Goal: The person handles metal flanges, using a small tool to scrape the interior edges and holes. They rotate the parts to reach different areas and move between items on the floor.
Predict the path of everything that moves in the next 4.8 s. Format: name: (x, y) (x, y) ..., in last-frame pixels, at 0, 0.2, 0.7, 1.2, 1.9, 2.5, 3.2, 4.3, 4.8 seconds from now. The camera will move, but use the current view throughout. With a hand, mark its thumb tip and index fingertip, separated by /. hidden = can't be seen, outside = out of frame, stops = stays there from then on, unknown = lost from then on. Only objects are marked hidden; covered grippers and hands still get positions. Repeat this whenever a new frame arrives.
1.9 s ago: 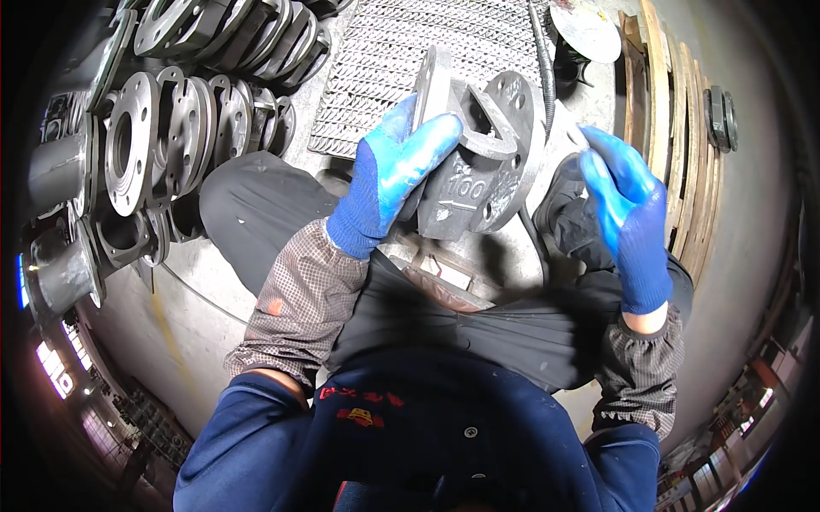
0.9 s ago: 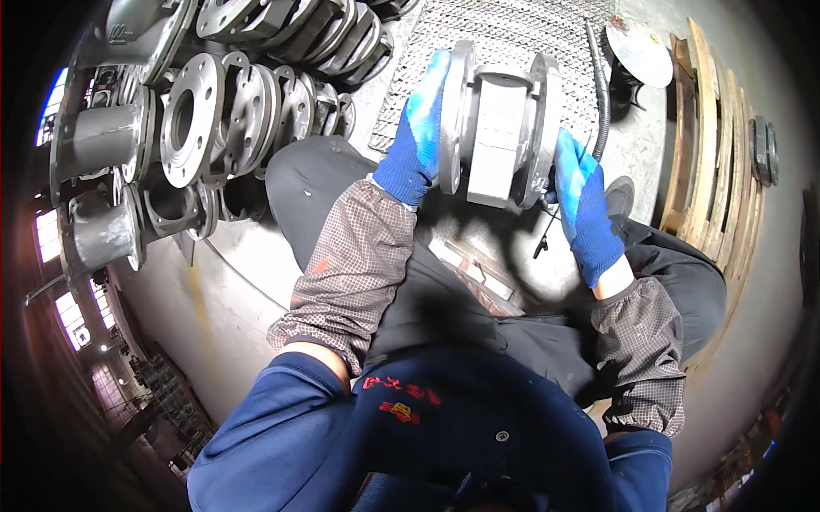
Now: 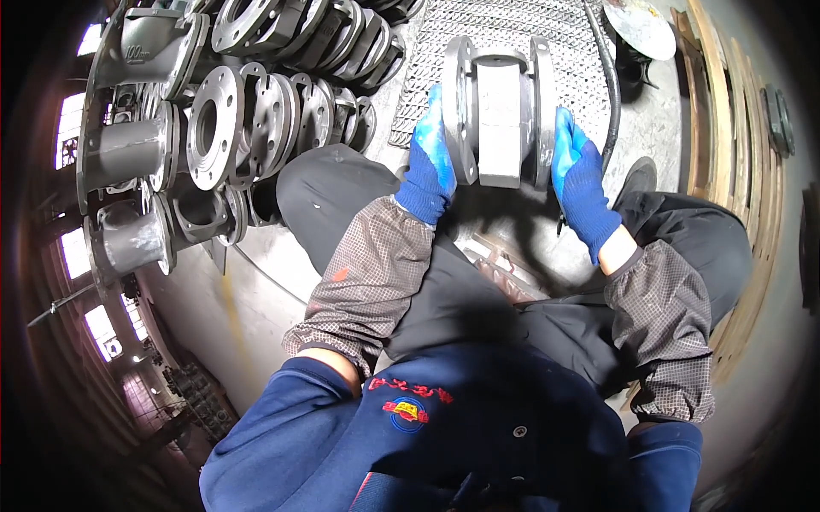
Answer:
grey double-flanged metal valve body: (498, 115) (487, 116) (476, 114) (489, 116) (508, 133) (502, 133) (472, 113) (499, 119) (502, 108)
thin metal scraper tool: (561, 220) (558, 224) (555, 228) (559, 223) (556, 223) (554, 223) (541, 168) (557, 205) (552, 208)
left hand: (434, 93)/(463, 87) (423, 90)/(428, 73) (475, 248)/(465, 230) (408, 88)/(418, 88) (456, 107)/(458, 79) (457, 96)/(468, 67) (405, 61)/(429, 56) (431, 55)/(463, 58) (486, 80)/(496, 82)
right hand: (557, 118)/(552, 118) (546, 113)/(540, 121) (533, 121)/(534, 118) (551, 122)/(544, 119) (570, 118)/(547, 134) (539, 149)/(537, 124) (530, 98)/(517, 129) (538, 125)/(537, 80) (549, 101)/(543, 71)

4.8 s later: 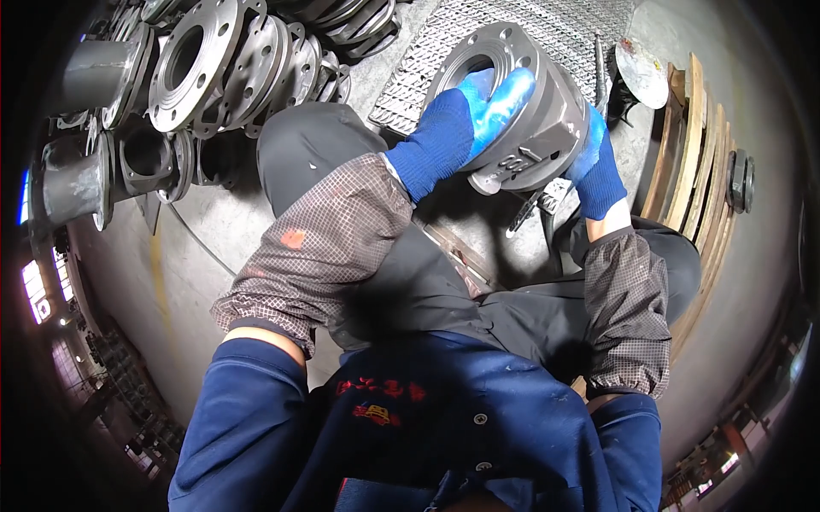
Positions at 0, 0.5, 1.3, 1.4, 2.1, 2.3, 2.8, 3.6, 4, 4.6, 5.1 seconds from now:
grey double-flanged metal valve body: (512, 108) (496, 99) (459, 107) (458, 108) (525, 120) (516, 137) (494, 99) (487, 100) (469, 92) (463, 102) (486, 125)
thin metal scraper tool: (530, 207) (526, 175) (523, 155) (524, 155) (553, 204) (659, 166) (650, 146) (588, 135) (584, 113) (577, 90) (592, 100)
left hand: (525, 82)/(520, 84) (463, 37)/(479, 56) (408, 44)/(433, 50) (406, 43)/(431, 49) (563, 87)/(543, 74) (568, 171)/(565, 122) (464, 130)/(498, 102) (428, 68)/(416, 82) (390, 58)/(412, 70) (382, 67)/(402, 81) (444, 85)/(431, 99)
right hand: (553, 112)/(554, 84) (554, 105)/(532, 98) (512, 119)/(513, 73) (512, 121)/(513, 70) (585, 132)/(565, 129) (641, 150)/(613, 145) (634, 125)/(603, 129) (556, 62)/(551, 72) (540, 38)/(537, 64) (543, 60)/(535, 67) (560, 95)/(554, 108)

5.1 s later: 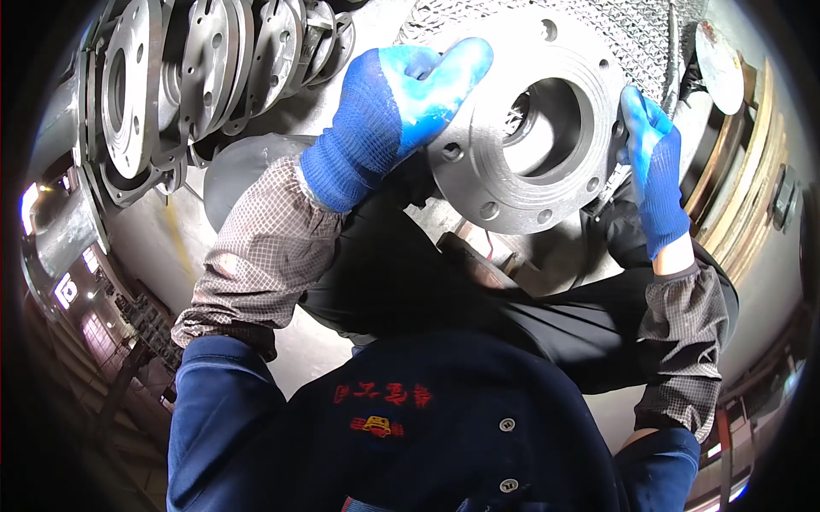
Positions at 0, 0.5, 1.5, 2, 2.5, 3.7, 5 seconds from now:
grey double-flanged metal valve body: (525, 123) (540, 91) (542, 81) (564, 118) (637, 139) (650, 195) (644, 180)
thin metal scraper tool: (666, 102) (635, 162) (622, 181) (595, 212) (716, 167) (639, 269) (724, 134)
left hand: (467, 69)/(449, 81) (528, 16)/outside outside (660, 61)/(633, 29) (624, 42)/outside (608, 224)/(649, 134) (597, 229)/(627, 109)
right hand: (628, 86)/(615, 94) (612, 46)/(601, 48) (621, 66)/(607, 83) (617, 145)/(626, 113) (719, 142)/(687, 115) (611, 260)/(612, 234) (728, 149)/(727, 135)

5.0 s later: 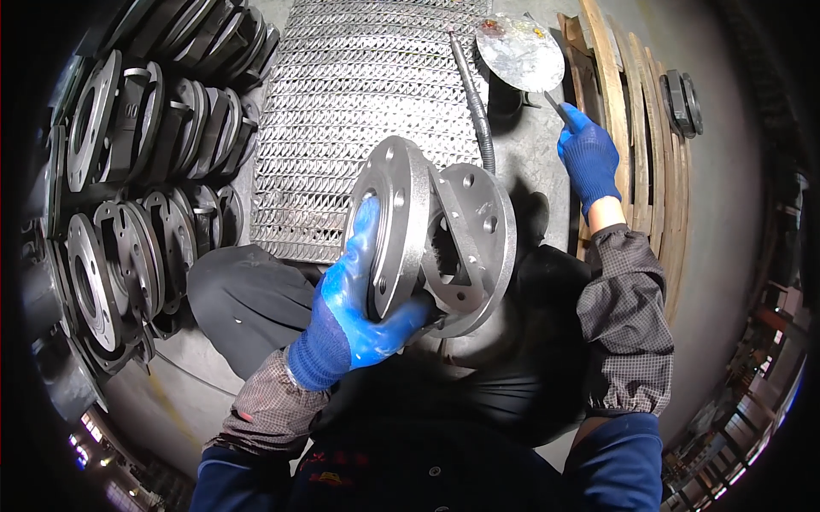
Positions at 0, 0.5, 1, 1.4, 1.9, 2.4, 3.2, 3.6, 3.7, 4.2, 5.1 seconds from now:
grey double-flanged metal valve body: (433, 237) (434, 237) (425, 249) (440, 252) (438, 252) (440, 249) (435, 252) (437, 252) stops
thin metal scraper tool: (561, 113) (553, 111) hidden hidden hidden hidden (547, 318) (547, 319) (547, 319) stops
left hand: (414, 301)/(368, 199) (409, 303)/(368, 201) (415, 306)/(379, 208) (411, 300)/(387, 206) (402, 299)/(392, 209) (410, 295)/(393, 202) (425, 295)/(381, 199) (429, 295)/(380, 195) (420, 295)/(389, 199) (413, 295)/(393, 202) (406, 297)/(396, 206)
right hand: (572, 122)/(566, 109) (561, 124)/(553, 107) (569, 242)/(560, 212) (483, 281)/(485, 267) (473, 270)/(483, 257) (472, 267)/(482, 254) (478, 267)/(489, 258) (469, 273)/(480, 257) (471, 271)/(482, 258) (465, 276)/(481, 255) (470, 272)/(476, 262)

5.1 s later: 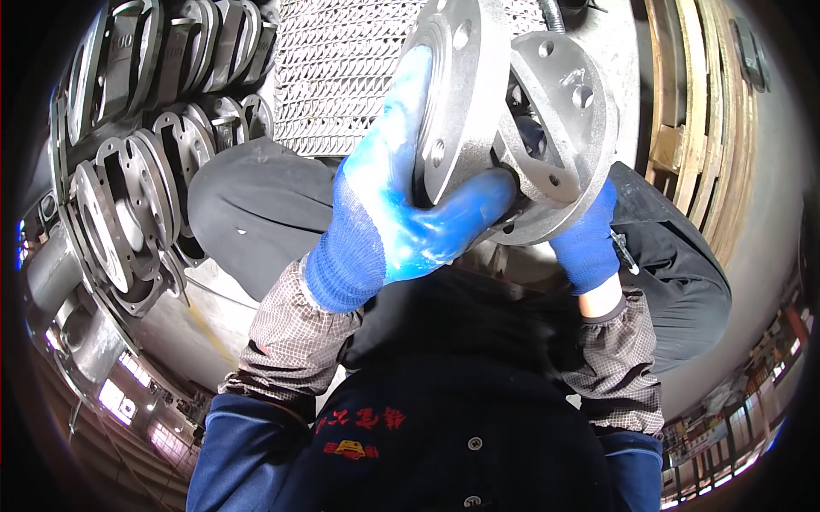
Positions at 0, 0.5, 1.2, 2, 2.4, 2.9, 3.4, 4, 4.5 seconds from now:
grey double-flanged metal valve body: (515, 118) (525, 116) (517, 114) (470, 104) (394, 144) (339, 143) (348, 135) (333, 145) (528, 207)
thin metal scraper tool: (620, 246) (626, 231) (570, 255) (593, 183) (603, 139) (603, 164) (557, 134) (488, 89) (534, 220)
left hand: (465, 185)/(452, 58) (488, 184)/(433, 39) (486, 181)/(428, 43) (456, 170)/(397, 57) (371, 153)/(371, 112) (246, 93)/(281, 54) (238, 98)/(259, 55) (257, 66)/(306, 29) (391, 133)/(440, 72)
right hand: (539, 169)/(545, 159) (556, 168)/(562, 154) (593, 149)/(587, 124) (518, 132)/(508, 123) (619, 90)/(585, 80) (617, 81)/(576, 72) (562, 57)/(509, 74) (434, 41)/(434, 50) (510, 87)/(508, 101)

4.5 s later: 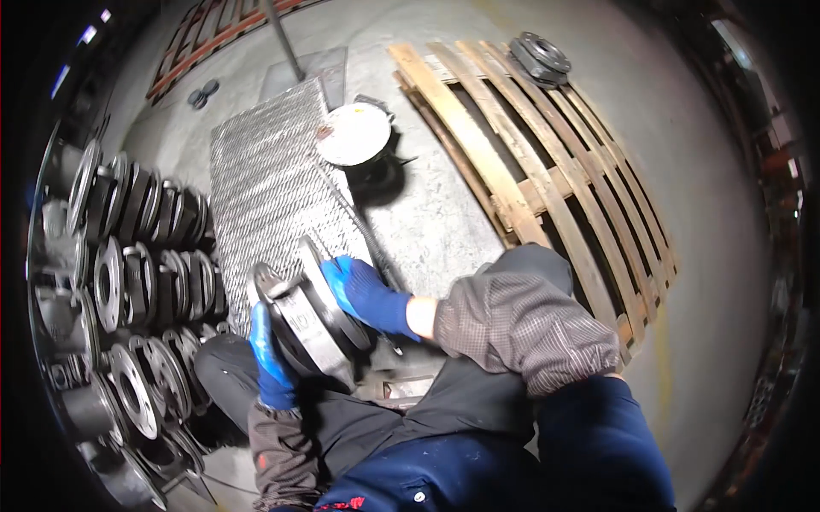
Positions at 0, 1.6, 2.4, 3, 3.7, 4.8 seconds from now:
grey double-flanged metal valve body: (311, 320) (474, 94) (481, 60) (472, 59) (472, 66) (472, 66)
thin metal scraper tool: (387, 335) (514, 157) (548, 89) (491, 239) (517, 235) hidden
grey double-flanged metal valve body: (151, 384) (151, 384) (151, 384) (151, 384) hidden (135, 400)
left hand: (264, 315)/(279, 284) (478, 132)/(474, 93) (502, 82)/(496, 59) (489, 78)/(483, 57) outside/(317, 453) (149, 372)/(123, 373)
right hand: (324, 272)/(333, 279) (518, 127)/(510, 129) (535, 85)/(530, 83) (497, 236)/(503, 221) (519, 241)/(520, 225) (171, 316)/(167, 295)

